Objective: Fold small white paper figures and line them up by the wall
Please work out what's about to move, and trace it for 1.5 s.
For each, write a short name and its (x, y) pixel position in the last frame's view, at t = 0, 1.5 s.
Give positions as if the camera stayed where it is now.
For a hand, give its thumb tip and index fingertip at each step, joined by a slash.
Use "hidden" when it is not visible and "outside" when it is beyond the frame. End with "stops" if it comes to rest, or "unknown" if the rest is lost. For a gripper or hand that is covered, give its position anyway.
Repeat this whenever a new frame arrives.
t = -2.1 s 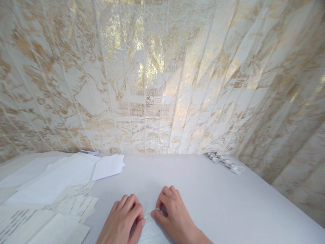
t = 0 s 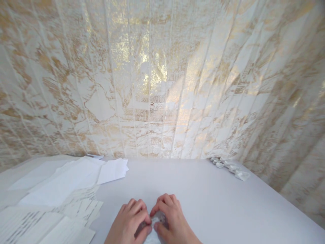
small white printed paper: (155, 227) (150, 239)
left hand: (146, 225)/(148, 228) (155, 239)/(153, 214)
right hand: (162, 227)/(150, 216) (164, 225)/(150, 227)

